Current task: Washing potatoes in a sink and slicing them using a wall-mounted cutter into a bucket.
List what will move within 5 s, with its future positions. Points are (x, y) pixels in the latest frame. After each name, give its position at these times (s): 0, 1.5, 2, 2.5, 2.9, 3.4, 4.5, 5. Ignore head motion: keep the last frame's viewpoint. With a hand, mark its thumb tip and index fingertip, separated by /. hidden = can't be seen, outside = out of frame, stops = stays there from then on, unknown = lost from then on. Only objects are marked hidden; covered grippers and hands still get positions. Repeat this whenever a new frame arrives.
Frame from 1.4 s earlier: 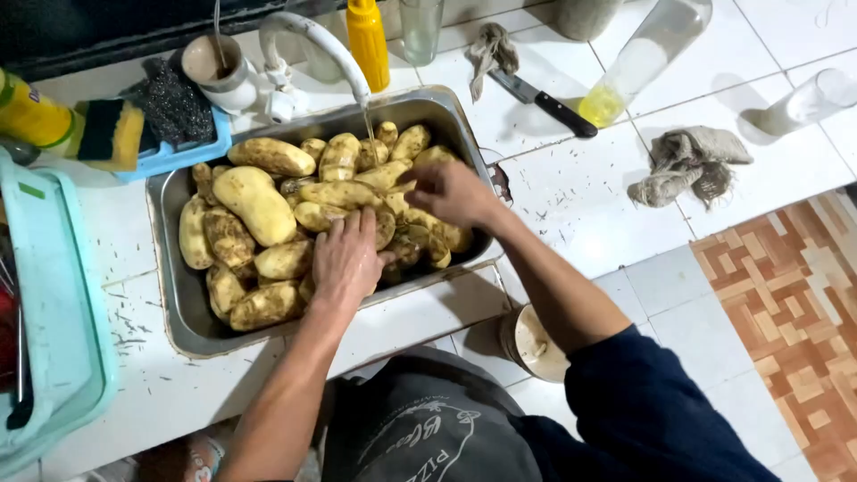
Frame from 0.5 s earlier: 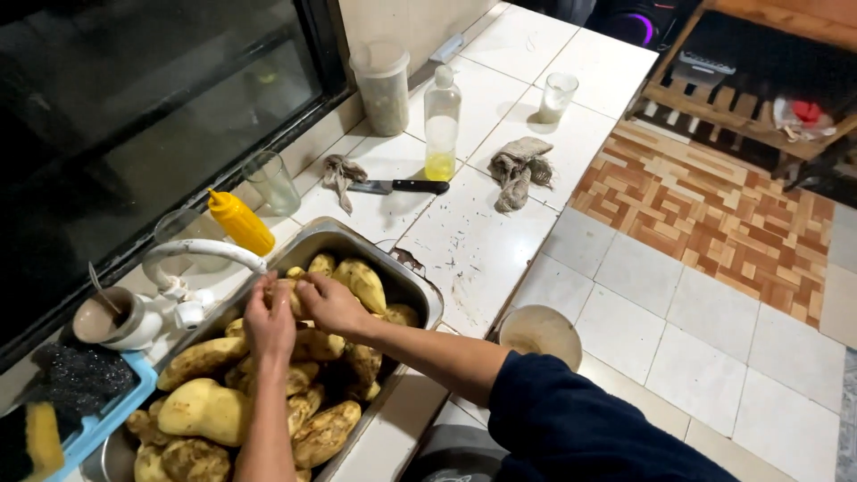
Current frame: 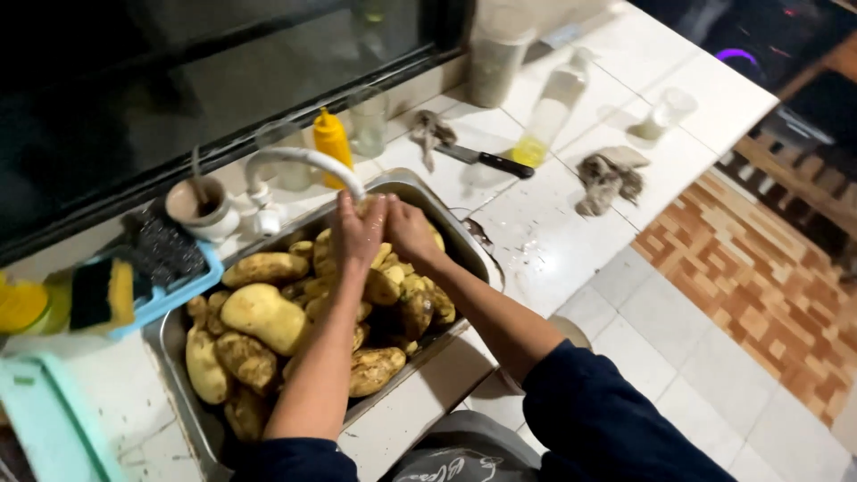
peeled yellow potato: (367, 210) (359, 223) (355, 229) (358, 230) (361, 229) (373, 220) hidden (348, 201)
left hand: (372, 191)/(358, 187) (350, 203)/(355, 210) (337, 202)/(342, 209) (345, 209)/(356, 221) (346, 209)/(350, 214) (368, 210)/(361, 214) (350, 185)/(347, 201) (343, 191)/(339, 199)
right hand: (391, 194)/(382, 217) (370, 208)/(371, 221) (378, 208)/(369, 232) (381, 209)/(376, 230) (380, 204)/(377, 234) (384, 205)/(381, 227) (279, 255)/(262, 223) (116, 262)/(105, 249)

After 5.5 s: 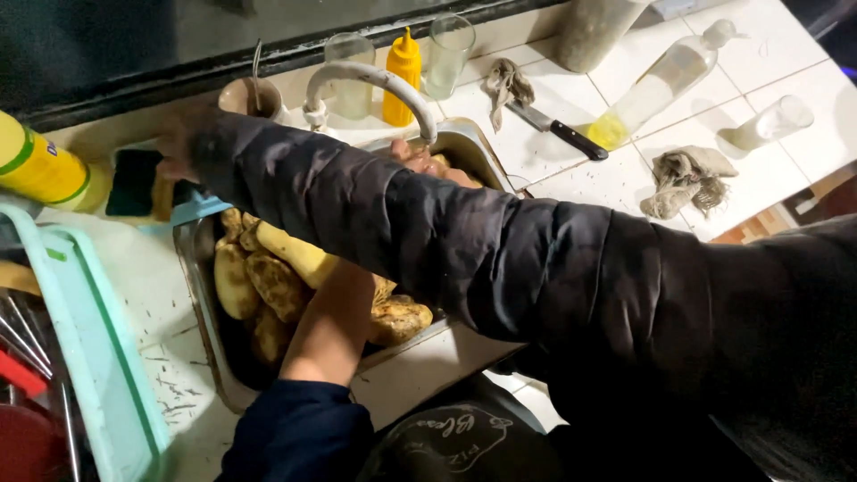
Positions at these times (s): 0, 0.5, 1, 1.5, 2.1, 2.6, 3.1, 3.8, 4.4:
peeled yellow potato: hidden hidden hidden (410, 228) (437, 218) (422, 244) (437, 248) (399, 233) (342, 467)
left hand: (361, 219)/(358, 223) (337, 287)/(339, 288) (368, 190)/(371, 199) (387, 196)/(391, 205) (412, 179)/(415, 204) (446, 251)/(433, 240) (446, 262)/(422, 231) (428, 247)/(406, 233) (371, 470)/(337, 451)
right hand: (174, 171)/(170, 161) (174, 159)/(161, 156) (158, 163)/(145, 162) (441, 212)/(434, 240) (457, 210)/(437, 225) (450, 222)/(453, 261) (488, 266)/(469, 237) (502, 245)/(504, 227) (400, 398)/(396, 378)

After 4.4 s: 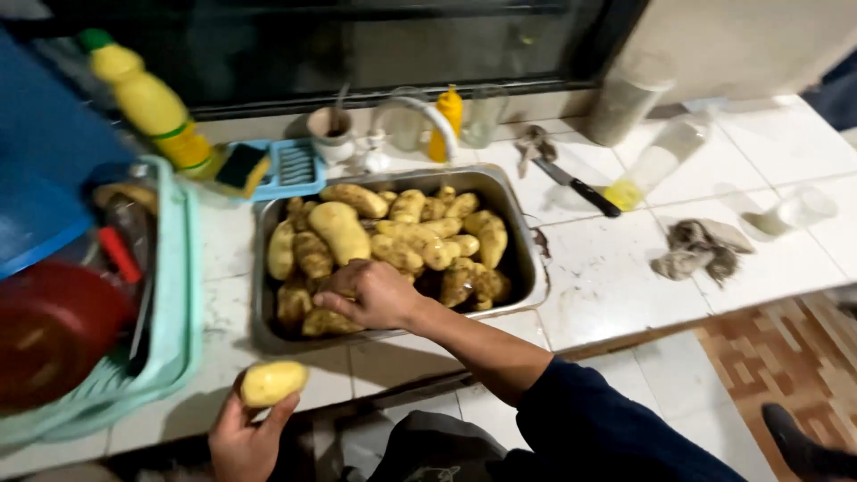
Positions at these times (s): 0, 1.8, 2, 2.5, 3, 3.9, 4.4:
peeled yellow potato: (272, 383) outside hidden hidden hidden hidden hidden
peeled oval potato: hidden hidden hidden hidden (432, 257) (419, 194) (426, 181)
left hand: (293, 395)/(274, 370) outside outside outside (247, 305)/(244, 299) (425, 173)/(421, 162) (434, 170)/(428, 160)

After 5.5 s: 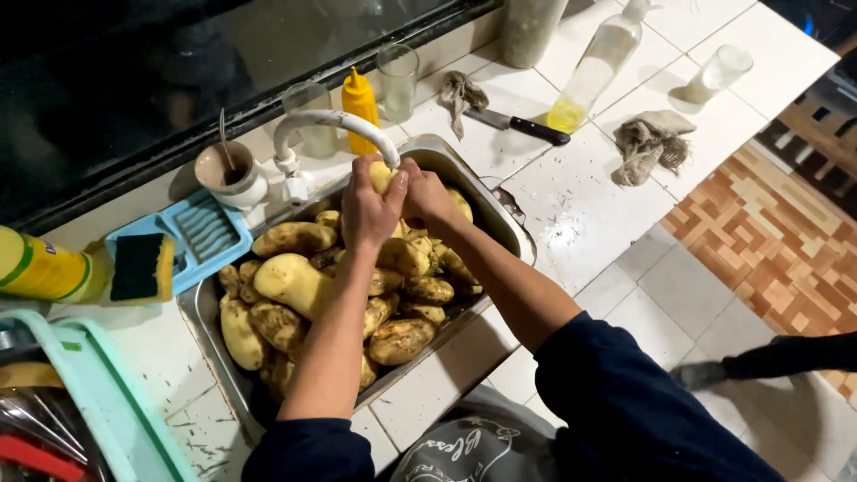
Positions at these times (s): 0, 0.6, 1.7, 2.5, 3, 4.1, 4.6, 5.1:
peeled oval potato: (383, 179) (386, 187) (371, 184) (374, 204) (379, 196) (379, 212) (390, 209) (389, 223)
left hand: (384, 165)/(378, 161) (372, 161)/(378, 172) (382, 176)/(373, 186) (357, 181)/(360, 191) (380, 188)/(373, 181) (349, 183)/(364, 195) (369, 184)/(368, 195) (375, 195)/(371, 202)
right hand: (409, 158)/(398, 195) (400, 170)/(402, 197) (401, 167)/(396, 196) (400, 186)/(392, 212) (410, 180)/(394, 200) (400, 182)/(395, 200) (408, 172)/(398, 210) (403, 188)/(397, 236)

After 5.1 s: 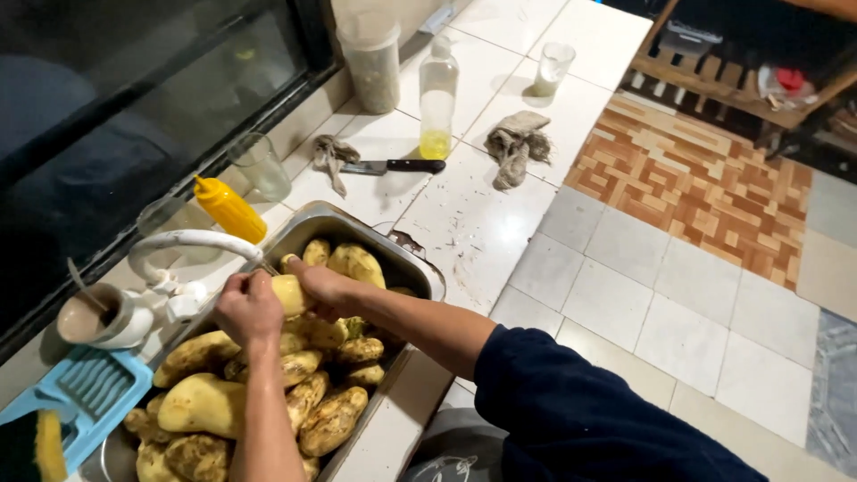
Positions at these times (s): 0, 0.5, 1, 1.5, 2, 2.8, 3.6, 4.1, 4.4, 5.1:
peeled oval potato: (285, 295) (297, 307) (292, 300) (210, 386) (210, 434) outside hidden hidden hidden hidden
left hand: (258, 275)/(259, 281) (270, 281)/(270, 285) (243, 280)/(270, 279) (243, 372)/(188, 372) (229, 415)/(188, 428) outside unknown
right hand: (288, 257)/(301, 303) (302, 277)/(309, 322) (311, 264)/(317, 303) (272, 289)/(311, 319) (307, 342)/(297, 317) outside unknown

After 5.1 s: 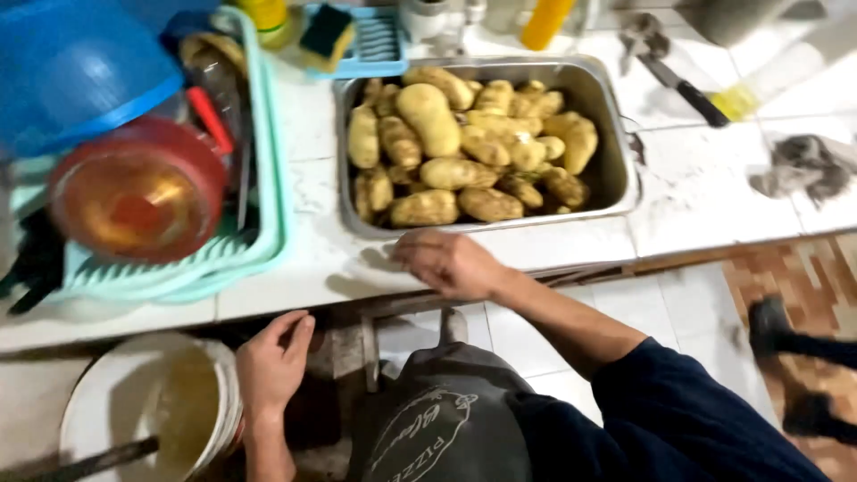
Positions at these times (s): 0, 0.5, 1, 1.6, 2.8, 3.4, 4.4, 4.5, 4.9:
long peeled potato: hidden (496, 135) (532, 86) (525, 92) (510, 72) (506, 92) (520, 107) (519, 109) (527, 99)
left hand: (307, 319)/(298, 312) (458, 182)/(448, 172) (560, 81)/(521, 58) (538, 54)/(534, 66) (510, 56)/(502, 56) (507, 55)/(497, 53) (533, 78)/(530, 91) (533, 70)/(532, 90) (544, 82)/(531, 94)
right hand: (410, 270)/(394, 255) (508, 166)/(508, 116) (550, 121)/(535, 105) (540, 106)/(529, 110) (552, 78)/(542, 94) (552, 75)/(532, 112) (559, 105)/(544, 134) (560, 107)/(540, 137) (564, 105)/(547, 129)

